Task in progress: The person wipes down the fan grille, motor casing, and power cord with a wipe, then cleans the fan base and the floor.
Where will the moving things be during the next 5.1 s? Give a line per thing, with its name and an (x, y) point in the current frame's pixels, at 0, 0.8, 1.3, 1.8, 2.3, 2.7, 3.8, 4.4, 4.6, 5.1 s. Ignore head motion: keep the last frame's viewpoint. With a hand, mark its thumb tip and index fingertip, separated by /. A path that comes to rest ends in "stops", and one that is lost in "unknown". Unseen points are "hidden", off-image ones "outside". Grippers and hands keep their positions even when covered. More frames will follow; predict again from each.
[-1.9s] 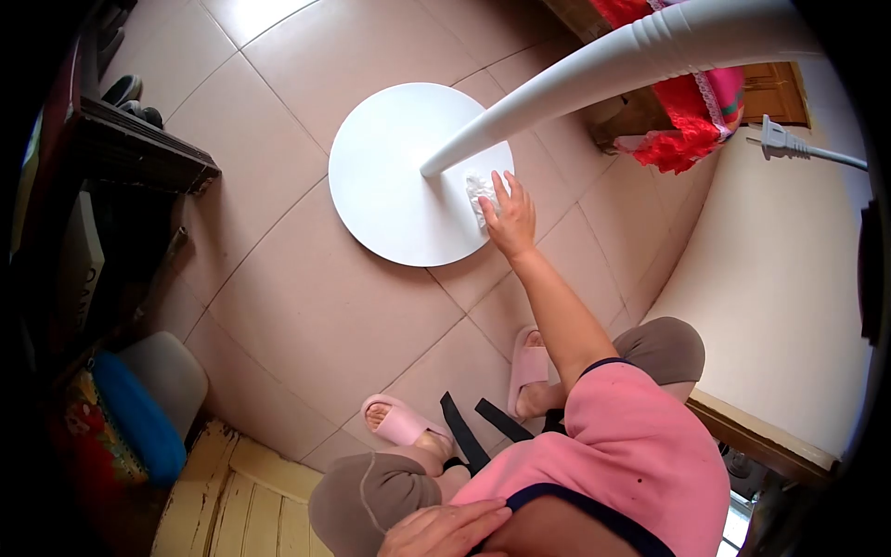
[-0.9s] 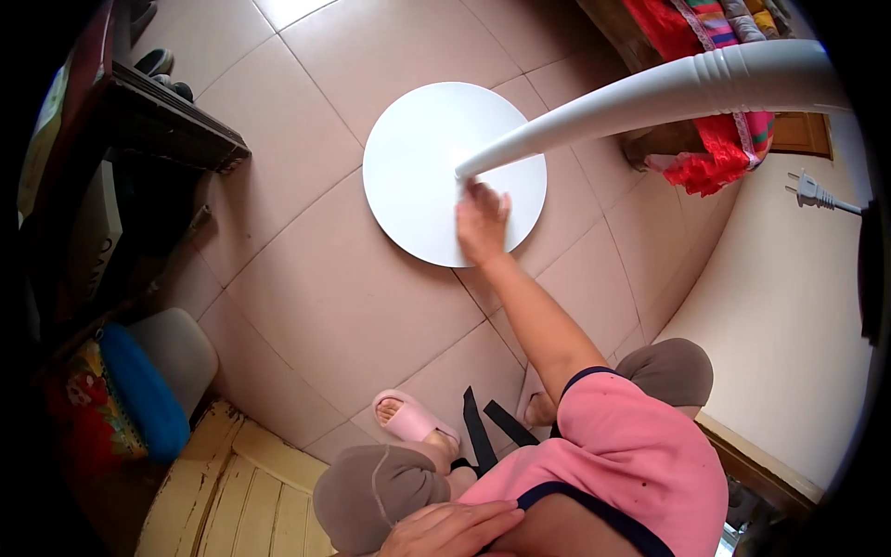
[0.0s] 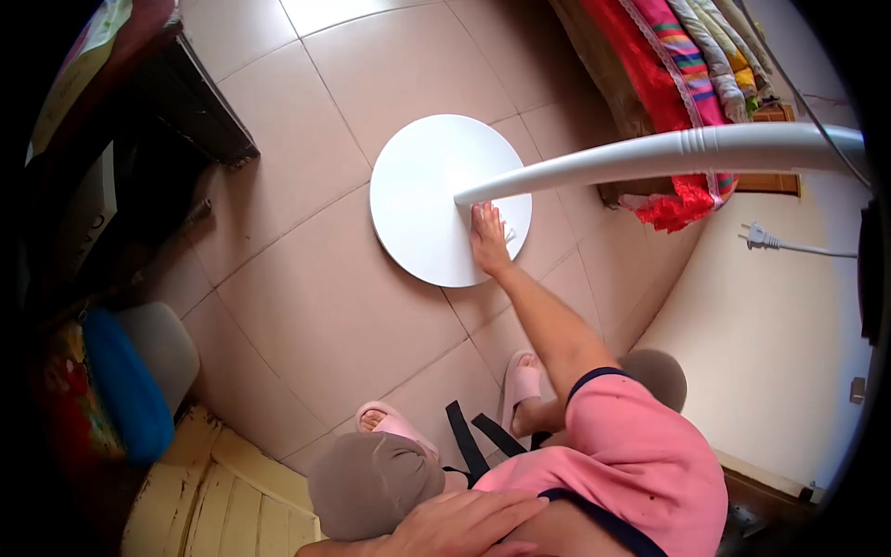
crumpled white wipe: (501, 230) (439, 111) (520, 154) (550, 179) (545, 171) (540, 164) (500, 221) (476, 166) (443, 131) (462, 130)
left hand: (513, 546)/(535, 502) (515, 433)/(499, 411) (524, 434)/(508, 400) (516, 422)/(496, 391) (524, 419)/(512, 389) (531, 428)/(515, 399) (524, 440)/(510, 407) (522, 436)/(503, 405) (525, 432)/(507, 400) (518, 429)/(501, 397)
right hand: (473, 235)/(480, 205) (426, 145)/(413, 122) (501, 171)/(518, 150) (552, 191)/(552, 179) (527, 213)/(525, 201) (552, 168)/(544, 159) (507, 216)/(507, 204) (490, 182)/(482, 169) (458, 145)/(446, 136) (468, 124)/(457, 111)

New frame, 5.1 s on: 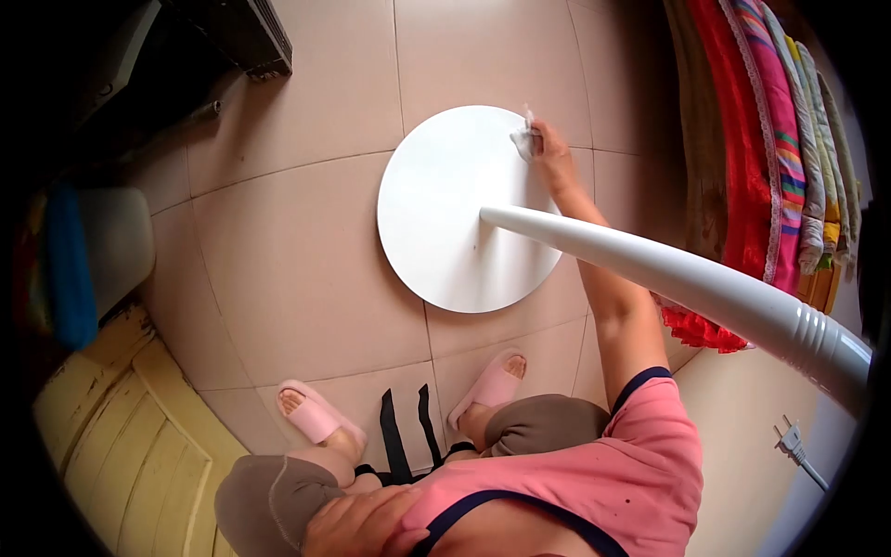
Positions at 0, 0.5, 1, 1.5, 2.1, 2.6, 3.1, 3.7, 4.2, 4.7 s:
crumpled white wipe: (526, 138) (498, 125) (529, 289) (402, 231) (404, 124) (417, 254) (436, 224) (430, 241) (440, 233) (501, 242)
left hand: (417, 530)/(415, 492) (421, 528)/(412, 489) (365, 548)/(367, 510) outside/(309, 540) outside/(274, 521) (304, 556)/(304, 523) outside/(364, 522) (351, 555)/(356, 519) stops
right hand: (536, 135)/(529, 115) (507, 127)/(493, 112) (536, 288)/(528, 288) (403, 224)/(403, 211) (398, 144)/(400, 134) (431, 262)/(413, 248) (421, 259)/(419, 224) (436, 229)/(436, 221) (437, 232)/(438, 222) (492, 246)/(498, 231)

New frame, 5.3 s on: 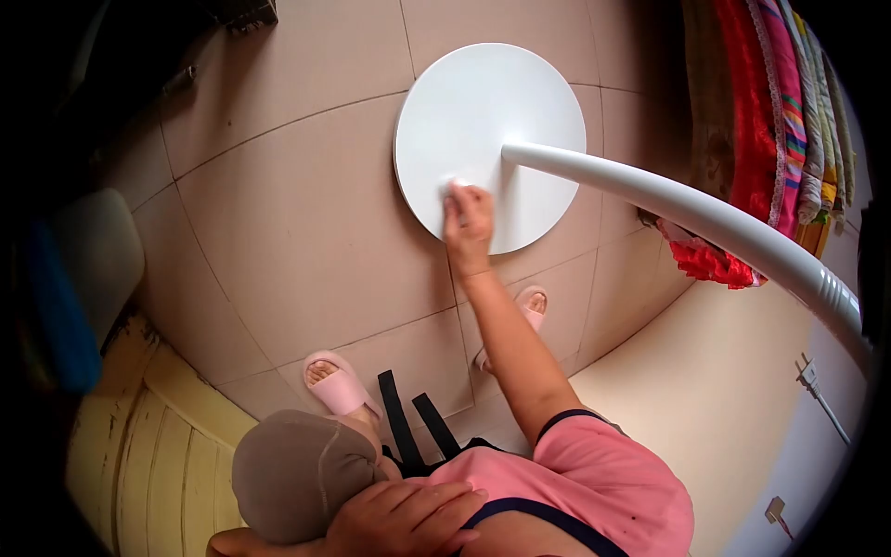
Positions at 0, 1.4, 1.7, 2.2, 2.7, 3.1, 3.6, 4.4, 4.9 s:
crumpled white wipe: (458, 188) (391, 186) (467, 251) (329, 214) (269, 231) (230, 127) (274, 184) (309, 186) (475, 274)
left hand: (475, 535)/(476, 495) (408, 553)/(411, 527) (411, 554)/(413, 526) (424, 550)/(425, 520) (422, 553)/(415, 517) (409, 555)/(400, 518) outside/(405, 521) outside/(429, 530) outside/(492, 535)
right hand: (450, 201)/(452, 184) (399, 216)/(402, 212) (480, 279)/(483, 272) (343, 231)/(331, 216) (287, 231)/(274, 226) (240, 127)/(234, 123) (282, 192)/(274, 185) (326, 197)/(316, 189) (471, 277)/(469, 267)

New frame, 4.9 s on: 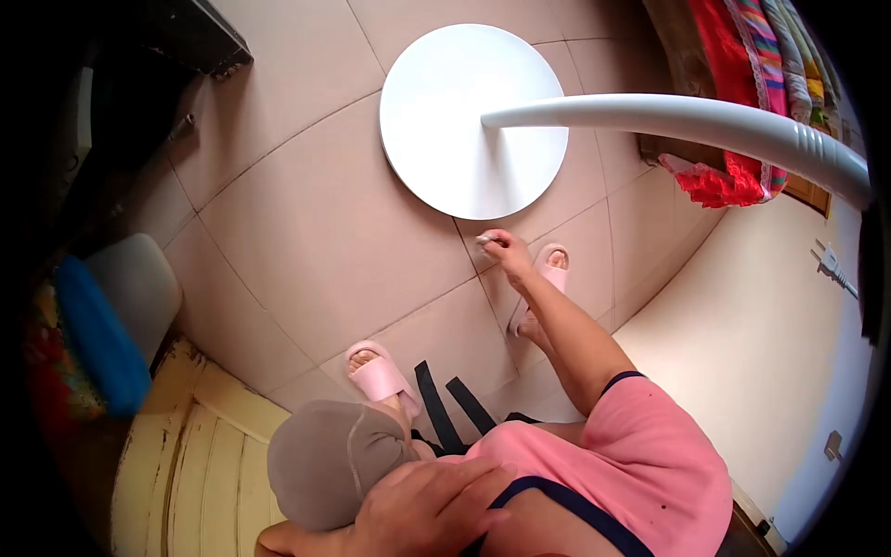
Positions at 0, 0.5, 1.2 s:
crumpled white wipe: (487, 241) (454, 242) (473, 218)
left hand: (495, 515)/(504, 472) (551, 476)/(567, 430) (527, 339)/(504, 302)
right hand: (484, 245)/(480, 236) (462, 246)/(459, 239) (479, 219)/(474, 217)

